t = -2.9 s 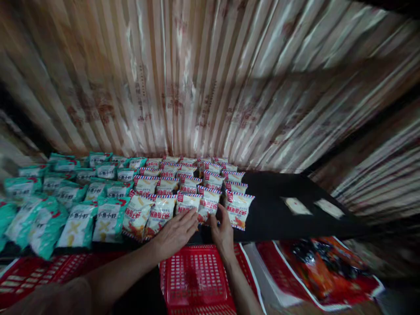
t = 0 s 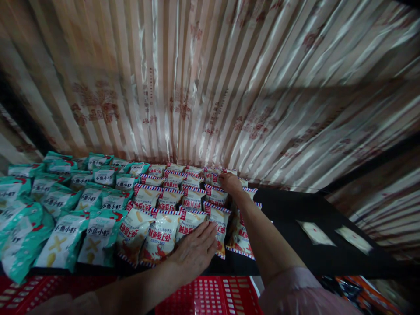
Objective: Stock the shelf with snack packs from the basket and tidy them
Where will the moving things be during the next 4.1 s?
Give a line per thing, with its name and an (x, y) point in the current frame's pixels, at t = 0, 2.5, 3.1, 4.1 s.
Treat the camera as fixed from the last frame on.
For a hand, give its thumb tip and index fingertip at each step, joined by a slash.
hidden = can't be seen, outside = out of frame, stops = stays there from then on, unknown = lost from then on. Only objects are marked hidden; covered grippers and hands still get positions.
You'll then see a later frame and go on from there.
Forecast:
right hand: (221, 179)/(220, 178) (214, 169)/(213, 171) (279, 224)/(281, 216) (262, 244)/(260, 234)

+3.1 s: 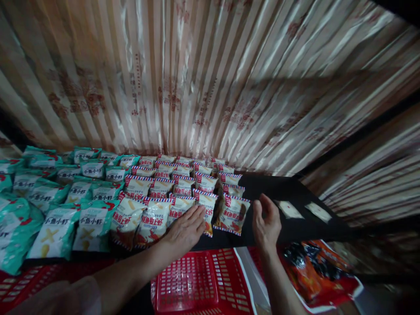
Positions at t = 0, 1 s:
right hand: (257, 202)/(260, 196) (244, 220)/(243, 213)

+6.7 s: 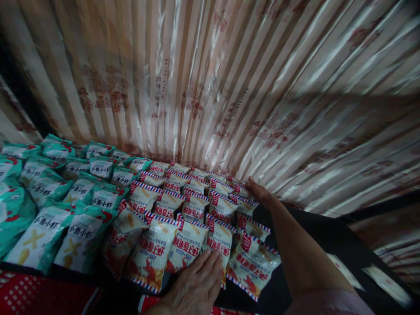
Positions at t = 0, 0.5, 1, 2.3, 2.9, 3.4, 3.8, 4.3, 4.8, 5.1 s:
left hand: (217, 287)/(224, 270) (215, 287)/(224, 269) (217, 289)/(226, 269) (79, 265)/(92, 233) (48, 274)/(70, 239) outside outside outside outside outside

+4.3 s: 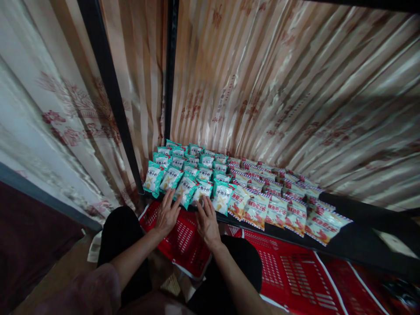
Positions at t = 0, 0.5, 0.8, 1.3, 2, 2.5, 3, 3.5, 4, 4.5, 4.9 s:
left hand: (178, 207)/(183, 196) (182, 201)/(189, 190) (185, 202)/(191, 189) (185, 200)/(192, 188) (183, 200)/(188, 187) (185, 199)/(188, 186) (185, 197)/(190, 185) (186, 198)/(192, 187) (198, 202)/(206, 194) stops
right hand: (199, 213)/(195, 201) (196, 211)/(193, 198) (197, 210)/(193, 197) (196, 209)/(194, 196) (191, 198)/(193, 185) (192, 196)/(194, 183) (192, 196)/(194, 184) (219, 212)/(228, 200) (217, 206)/(221, 194) (212, 195)/(217, 184) (212, 194)/(216, 183)

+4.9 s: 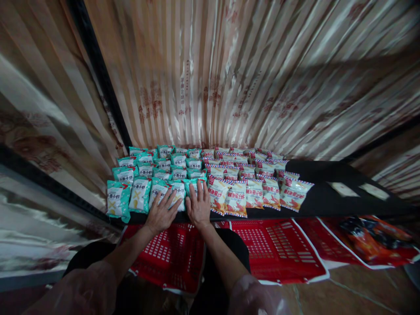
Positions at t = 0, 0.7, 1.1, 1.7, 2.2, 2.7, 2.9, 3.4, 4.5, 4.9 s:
left hand: (177, 211)/(182, 200) (176, 206)/(180, 192) (177, 205)/(179, 191) (174, 205)/(174, 189) (169, 205)/(169, 188) (180, 213)/(182, 197) (196, 222)/(203, 208) (215, 215)/(227, 205) (227, 209)/(229, 195) (230, 206)/(231, 192)
right hand: (188, 198)/(190, 185) (187, 197)/(187, 184) (187, 196)/(187, 184) (183, 199)/(184, 185) (181, 199)/(182, 185) (213, 199)/(220, 185) (228, 203)/(236, 190) (235, 207)/(244, 195) (237, 203)/(239, 191) (235, 203)/(237, 190)

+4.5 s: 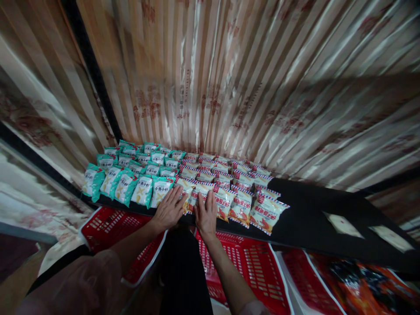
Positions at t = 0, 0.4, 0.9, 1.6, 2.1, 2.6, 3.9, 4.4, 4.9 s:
left hand: (183, 209)/(188, 195) (190, 208)/(194, 194) (195, 214)/(203, 202) (200, 209)/(204, 196) (200, 208)/(204, 194) (183, 215)/(186, 201) unknown
right hand: (197, 206)/(199, 193) (196, 205)/(198, 193) (218, 210)/(223, 199) (211, 204)/(216, 191) (206, 203)/(212, 190) (198, 207)/(201, 195) (145, 198)/(148, 184) stops

